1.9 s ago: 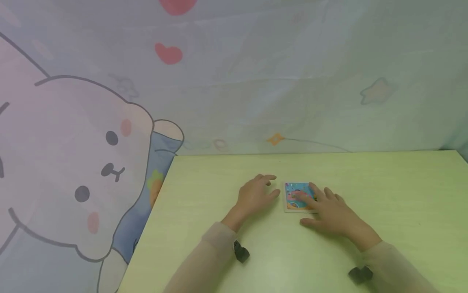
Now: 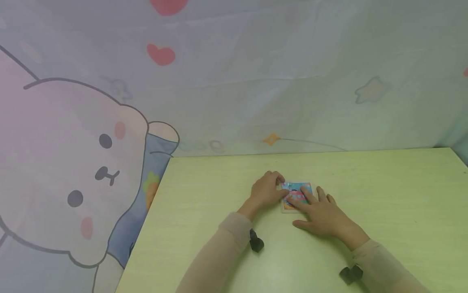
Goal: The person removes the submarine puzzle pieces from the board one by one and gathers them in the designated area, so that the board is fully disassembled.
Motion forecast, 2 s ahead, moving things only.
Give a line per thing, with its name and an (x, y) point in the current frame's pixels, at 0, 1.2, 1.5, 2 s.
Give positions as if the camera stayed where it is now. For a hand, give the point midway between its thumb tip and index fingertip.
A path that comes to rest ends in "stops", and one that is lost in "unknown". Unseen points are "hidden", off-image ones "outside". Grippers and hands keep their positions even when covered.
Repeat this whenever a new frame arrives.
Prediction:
blue corner puzzle piece with purple spot: (287, 186) (257, 188) (244, 188) (242, 187)
left hand: (281, 184) (251, 182) (239, 181) (237, 180)

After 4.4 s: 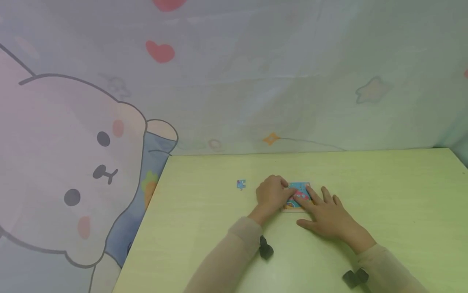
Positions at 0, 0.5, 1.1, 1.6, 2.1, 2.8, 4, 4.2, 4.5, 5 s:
blue edge puzzle piece: (295, 186) (295, 186) (295, 186) (295, 185) (297, 185) (276, 182) (253, 183) stops
left hand: (286, 186) (287, 186) (287, 185) (287, 186) (285, 183) (267, 180) (244, 180) (245, 180) (254, 181) (280, 185)

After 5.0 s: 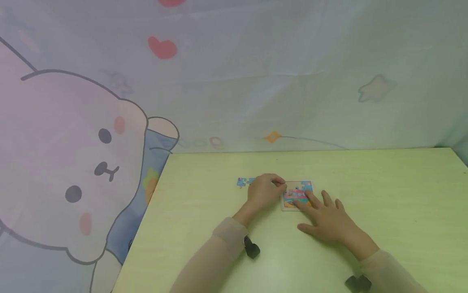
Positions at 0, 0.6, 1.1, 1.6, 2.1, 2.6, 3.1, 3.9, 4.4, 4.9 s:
light blue corner puzzle piece: (307, 186) (307, 186) (307, 186) (307, 185) (308, 184) (307, 182) (275, 177) (265, 181) stops
left hand: (281, 183) (297, 186) (298, 187) (297, 186) (299, 184) (296, 182) (268, 177) (257, 180) (271, 186) (282, 189)

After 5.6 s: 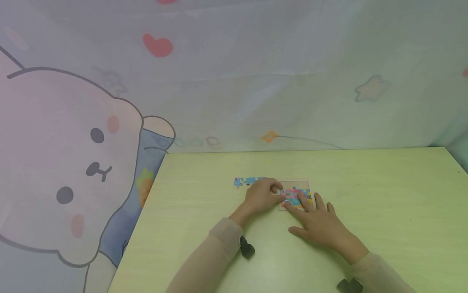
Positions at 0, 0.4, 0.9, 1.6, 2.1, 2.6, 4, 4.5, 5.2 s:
pink submarine tail puzzle piece: (286, 194) (286, 194) (280, 192) (240, 193) (237, 194) stops
left hand: (280, 190) (279, 188) (270, 186) (235, 185) (232, 187) (235, 185) (287, 188) stops

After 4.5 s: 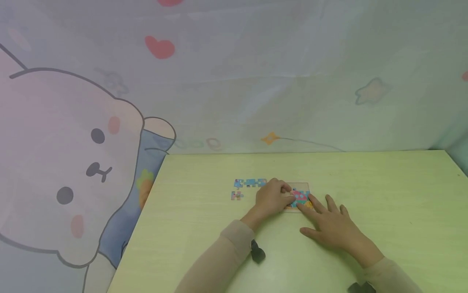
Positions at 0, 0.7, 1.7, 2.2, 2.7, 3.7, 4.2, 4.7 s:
pink submarine body puzzle piece: (297, 195) (297, 195) (285, 189) (256, 196) (250, 196) stops
left hand: (287, 192) (287, 191) (278, 183) (251, 188) (245, 190) (278, 193) (293, 195) (294, 196)

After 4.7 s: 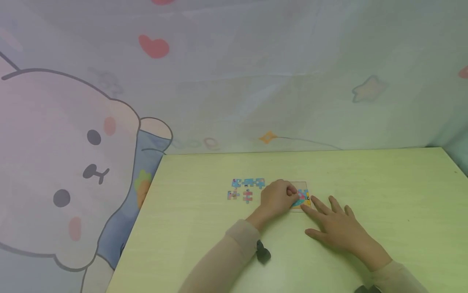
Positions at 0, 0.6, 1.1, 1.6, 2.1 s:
pink and blue submarine nose puzzle piece: (303, 194) (304, 194) (298, 191) (273, 194) (262, 197)
left hand: (292, 193) (292, 192) (288, 189) (265, 190) (255, 192)

